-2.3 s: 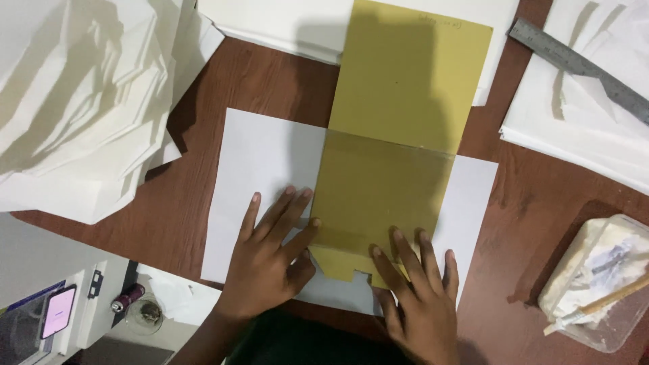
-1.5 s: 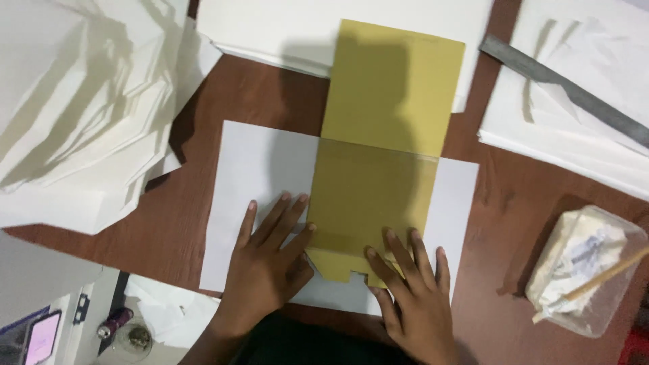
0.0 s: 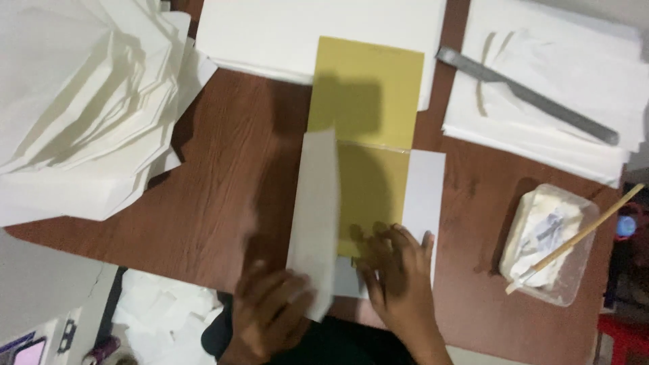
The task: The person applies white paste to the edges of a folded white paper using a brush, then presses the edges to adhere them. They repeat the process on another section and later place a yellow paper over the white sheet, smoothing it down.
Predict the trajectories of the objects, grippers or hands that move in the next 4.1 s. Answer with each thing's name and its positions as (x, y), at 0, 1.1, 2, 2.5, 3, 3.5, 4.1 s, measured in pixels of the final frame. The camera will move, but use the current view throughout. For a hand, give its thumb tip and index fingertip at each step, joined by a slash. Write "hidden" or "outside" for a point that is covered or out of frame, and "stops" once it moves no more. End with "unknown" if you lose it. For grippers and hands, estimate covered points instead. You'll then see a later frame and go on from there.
white paper sheet: (330, 218) (365, 222) (367, 221) stops
yellow cardboard template: (362, 145) (363, 134) (357, 134) (359, 133) (358, 130) stops
left hand: (311, 309)/(310, 295) (346, 251)/(358, 208) (355, 206)/(361, 190) (369, 204)/(372, 181) (370, 202)/(383, 170) (367, 203)/(380, 172) (369, 204)/(378, 162)
right hand: (366, 266)/(370, 238) (386, 260)/(389, 228) (290, 344)/(281, 289) (404, 251)/(423, 215) (417, 228)/(435, 203) (441, 211)/(452, 196) (428, 198)/(433, 206)

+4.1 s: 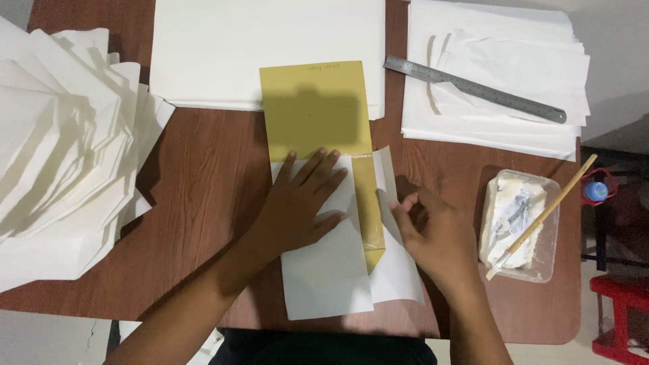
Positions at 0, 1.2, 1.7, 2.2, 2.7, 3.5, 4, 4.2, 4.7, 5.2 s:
white paper sheet: (346, 235) (348, 233) (332, 234) (330, 235) stops
left hand: (344, 214)/(346, 173) (343, 213)/(347, 172) (344, 213)/(346, 168) (348, 213)/(347, 161) (345, 213)/(348, 170) (337, 200)/(349, 175) (336, 200)/(354, 175) (336, 199)/(351, 175) (333, 203)/(342, 183) (327, 207)/(340, 185)
right hand: (395, 201)/(403, 208) (405, 203)/(414, 199) (370, 210)/(377, 212) (352, 211)/(359, 217) (350, 210)/(363, 226) (358, 202)/(363, 175) (341, 244)/(349, 200) (338, 301)/(344, 245) (393, 277)/(377, 259) (365, 239)/(360, 202)

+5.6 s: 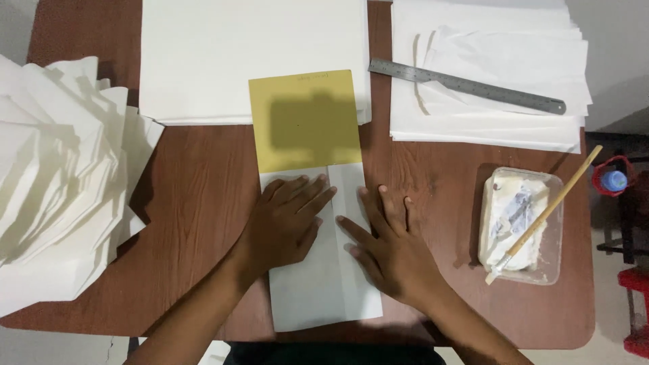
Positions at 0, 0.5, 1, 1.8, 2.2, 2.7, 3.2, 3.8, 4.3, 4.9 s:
white paper sheet: (320, 245) (312, 245) (321, 247) (313, 257) (307, 258) (304, 265) stops
yellow cardboard template: (308, 154) (309, 153) (309, 156) (288, 160) stops
clear plastic paste tub: (520, 225) (520, 225) (520, 225) (518, 227) (435, 225) (440, 230) stops
long wooden brush: (544, 215) (544, 215) (544, 215) (535, 214) (442, 197) (610, 174) (529, 207) (548, 182) (546, 210) (525, 195)
left hand: (318, 215)/(333, 190) (308, 199)/(324, 181) (311, 206)/(323, 193) (300, 220)/(306, 210) (327, 226)/(321, 197) (411, 260)/(439, 192) (420, 259)/(449, 172) (411, 257)/(441, 179) (411, 260)/(442, 173) (411, 257)/(437, 175)
right hand: (352, 248)/(340, 219) (338, 273)/(324, 251) (352, 280)/(367, 258) (544, 191)/(546, 186) (435, 192)/(440, 181) (594, 177)/(556, 181) (513, 209)/(515, 236) (528, 193)/(509, 202) (511, 204)/(499, 216) (510, 202)/(511, 229)

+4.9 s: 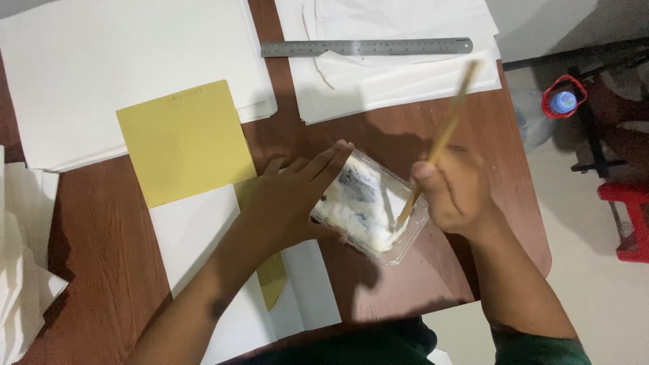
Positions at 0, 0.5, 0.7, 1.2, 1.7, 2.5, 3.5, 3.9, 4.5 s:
white paper sheet: (241, 279) (241, 279) (241, 279) (241, 279) (241, 279) (241, 279) (241, 279) (238, 268) (230, 273)
long wooden brush: (436, 150) (451, 151) (479, 148) (476, 146) (472, 151) (512, 169) (455, 145) (329, 201) (302, 304)
left hand: (345, 241)/(348, 151) (345, 239)/(349, 150) (346, 240)/(349, 153) (346, 240)/(349, 153) (345, 238)/(349, 153) (344, 242)/(350, 152) (201, 234)/(190, 194) (239, 312)/(217, 266) (226, 308)/(218, 269)
right hand: (413, 163)/(426, 189) (426, 163)/(425, 187) (440, 151)/(429, 184) (451, 163)/(431, 182) (449, 165)/(434, 192) (471, 173)/(442, 186) (523, 131)/(504, 133) (328, 195)/(324, 214) (272, 288)/(303, 289)

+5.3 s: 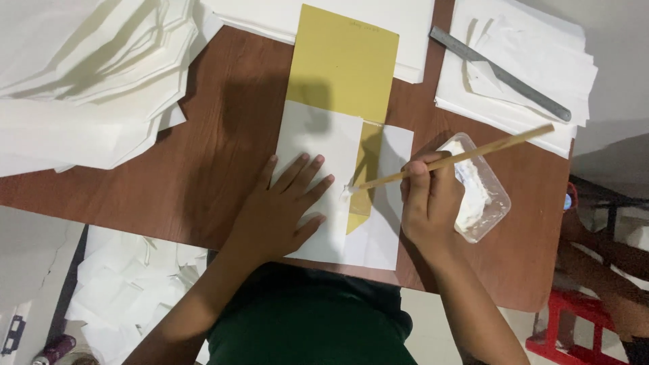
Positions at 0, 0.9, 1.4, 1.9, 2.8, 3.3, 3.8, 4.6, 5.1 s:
long wooden brush: (451, 160) (409, 256) (443, 235) (449, 248) (464, 187) (400, 256) (400, 287) (385, 302) (407, 306)
left hand: (326, 216)/(333, 180) (335, 208)/(338, 167) stops
right hand: (424, 160)/(409, 171) (369, 210)/(365, 206) (397, 192)/(380, 193) (387, 207)/(375, 218) (412, 195)/(394, 215) (388, 235)/(372, 226) (373, 253)/(366, 256) (360, 288)/(366, 280) (385, 290)/(383, 282)

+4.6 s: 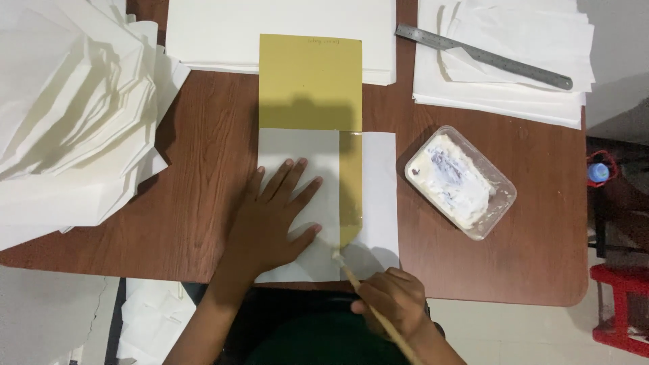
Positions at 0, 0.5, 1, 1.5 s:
long wooden brush: (380, 316) (400, 320) (433, 314) (543, 258)
left hand: (317, 224)/(319, 180) (318, 226)/(319, 180) (320, 229)/(319, 182) (320, 223)/(315, 204)
right hand: (351, 305)/(360, 294) (372, 305)/(375, 296) (375, 277)/(369, 277) (500, 240)/(516, 244)

